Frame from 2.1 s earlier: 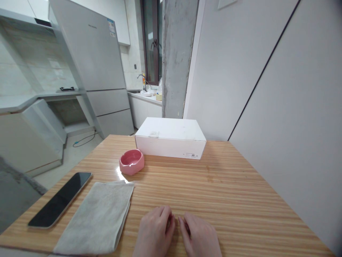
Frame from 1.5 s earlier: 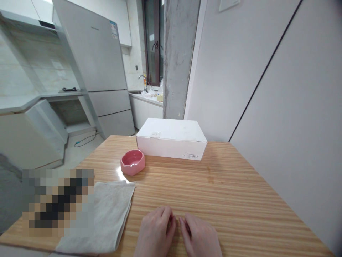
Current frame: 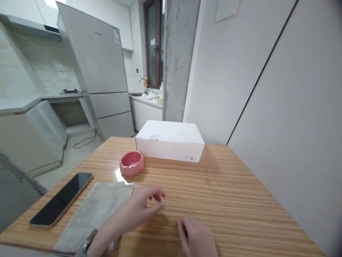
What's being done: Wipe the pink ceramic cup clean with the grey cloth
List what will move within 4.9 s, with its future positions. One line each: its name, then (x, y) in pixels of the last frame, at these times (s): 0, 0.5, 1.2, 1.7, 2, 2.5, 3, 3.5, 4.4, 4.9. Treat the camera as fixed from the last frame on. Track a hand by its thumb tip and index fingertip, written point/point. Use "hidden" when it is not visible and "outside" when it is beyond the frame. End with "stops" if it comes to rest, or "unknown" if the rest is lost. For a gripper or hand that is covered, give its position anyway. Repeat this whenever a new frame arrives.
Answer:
pink ceramic cup: (132, 163) (134, 163) (170, 165) (172, 167) (172, 167) (172, 167) (172, 167) (172, 167) (178, 173) (173, 178)
grey cloth: (95, 213) (95, 213) (95, 213) (95, 213) (95, 213) (131, 218) (171, 225) (217, 232) (191, 153) (175, 172)
left hand: (160, 199)/(163, 195) (140, 165)/(126, 152) (174, 173)/(170, 152) (177, 174)/(175, 154) (180, 201)/(170, 157) unknown
right hand: (180, 220)/(182, 231) (180, 220)/(182, 231) (181, 219)/(181, 231) (182, 219)/(181, 231) (182, 219)/(181, 229) (181, 219)/(181, 231) (180, 221)/(174, 236) (217, 221)/(207, 218) (190, 168)/(186, 164) (185, 201)/(174, 183)

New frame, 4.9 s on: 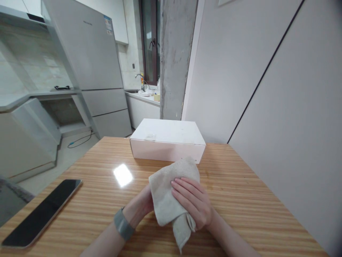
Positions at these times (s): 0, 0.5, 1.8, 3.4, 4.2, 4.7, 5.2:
pink ceramic cup: (171, 186) (165, 193) (175, 183) (169, 192) (167, 190) (174, 186) hidden
grey cloth: (174, 196) (177, 185) (189, 184) (184, 195) (184, 194) (190, 189) (192, 189)
right hand: (186, 215)/(172, 193) (176, 207)/(167, 184) (184, 201)/(176, 185) (180, 210)/(171, 198) (180, 209)/(172, 198) (185, 200)/(177, 191) (185, 205)/(176, 191)

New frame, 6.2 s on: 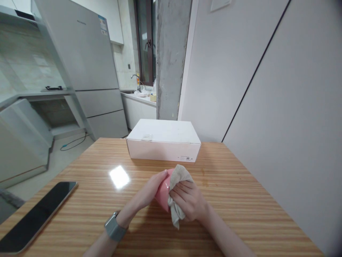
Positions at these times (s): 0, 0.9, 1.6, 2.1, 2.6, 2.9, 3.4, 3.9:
pink ceramic cup: (164, 191) (164, 190) (164, 189) (172, 178) (169, 185) (164, 178) (172, 185) (168, 176)
grey cloth: (178, 191) (179, 191) (178, 190) (185, 180) (182, 188) (179, 178) (185, 167) (181, 171)
left hand: (168, 171)/(175, 175) (168, 170)/(174, 175) (167, 168)/(176, 177) (170, 173)/(176, 167) (170, 170)/(177, 170) (160, 165)/(170, 163) (162, 166)/(178, 174) (159, 165)/(169, 163)
right hand: (173, 208)/(166, 197) (175, 210)/(166, 194) (176, 207)/(167, 194) (181, 193)/(174, 182) (176, 206)/(169, 190) (177, 194)/(171, 176) (186, 168)/(178, 170) (185, 171)/(178, 168)

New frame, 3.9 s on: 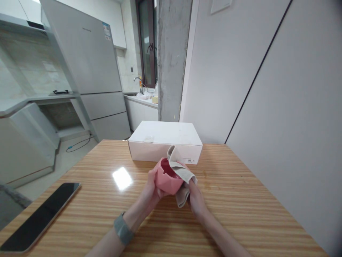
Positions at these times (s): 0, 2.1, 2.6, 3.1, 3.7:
pink ceramic cup: (169, 178) (176, 178) (170, 176) (176, 182) (168, 176)
left hand: (160, 167)/(171, 165) (171, 176)/(169, 162) (177, 185)/(165, 162) (174, 185)/(169, 164) (178, 186)/(164, 158)

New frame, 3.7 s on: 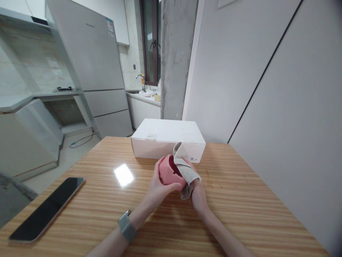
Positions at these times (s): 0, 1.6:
pink ceramic cup: (171, 173) (176, 181)
left hand: (181, 184)/(166, 156) (175, 186)/(172, 163)

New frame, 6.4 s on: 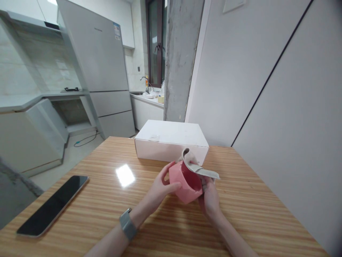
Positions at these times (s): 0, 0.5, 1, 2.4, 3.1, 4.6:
pink ceramic cup: (185, 183) (170, 171) (179, 177) (182, 178) (174, 172) (180, 182)
grey cloth: (198, 168) (184, 173) (196, 172) (196, 167) (193, 175) (196, 172)
left hand: (180, 184)/(176, 164) (182, 184)/(164, 156) (185, 191)/(171, 161) (179, 180)/(173, 163) (172, 171)/(166, 162) (180, 195)/(175, 162)
right hand: (200, 172)/(196, 164) (190, 179)/(184, 170) (197, 173)/(191, 170) (199, 168)/(190, 164) (196, 170)/(189, 164) (196, 172)/(190, 170)

